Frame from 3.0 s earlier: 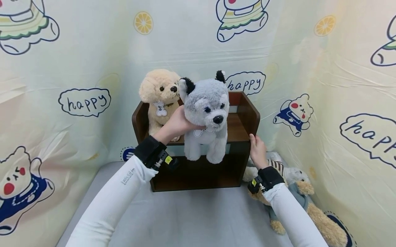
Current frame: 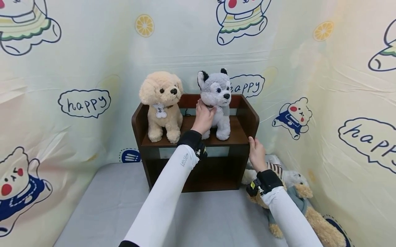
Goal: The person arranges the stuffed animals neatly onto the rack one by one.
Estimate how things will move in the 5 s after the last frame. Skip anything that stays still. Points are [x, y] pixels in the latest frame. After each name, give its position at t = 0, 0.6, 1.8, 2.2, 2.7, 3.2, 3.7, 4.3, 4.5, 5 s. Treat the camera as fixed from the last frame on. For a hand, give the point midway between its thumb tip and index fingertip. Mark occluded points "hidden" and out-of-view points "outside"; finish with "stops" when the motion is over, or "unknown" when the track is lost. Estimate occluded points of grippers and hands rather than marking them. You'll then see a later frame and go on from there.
left hand: [202, 101] [203, 102] [203, 103] [203, 102] [202, 103] [200, 107] [197, 121] [192, 132] [193, 137] [192, 143]

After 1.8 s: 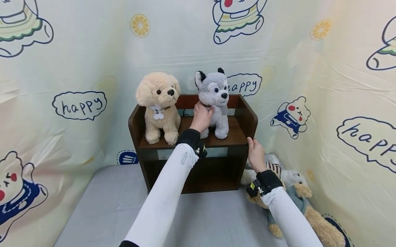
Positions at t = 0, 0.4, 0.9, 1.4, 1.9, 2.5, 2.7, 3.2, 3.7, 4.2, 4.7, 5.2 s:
left hand: [201, 103] [201, 103] [200, 103] [198, 108] [194, 122] [190, 133] [191, 138] [190, 145] [186, 152] [176, 160] [162, 168] [151, 172]

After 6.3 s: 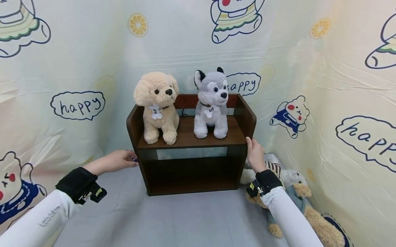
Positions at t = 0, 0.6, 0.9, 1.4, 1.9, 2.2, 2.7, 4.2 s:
left hand: [131, 164] [126, 149] [126, 144] [127, 139] [129, 135] stops
right hand: [242, 141] [242, 142] [242, 141] [242, 141] [242, 142] [242, 141] [242, 139] [243, 153]

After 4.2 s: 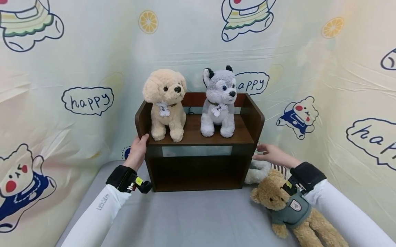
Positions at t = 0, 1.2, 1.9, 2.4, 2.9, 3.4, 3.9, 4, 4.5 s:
right hand: [249, 153] [273, 176] [283, 185] [286, 189] [286, 193] [285, 196] [284, 198] [284, 199] [286, 202]

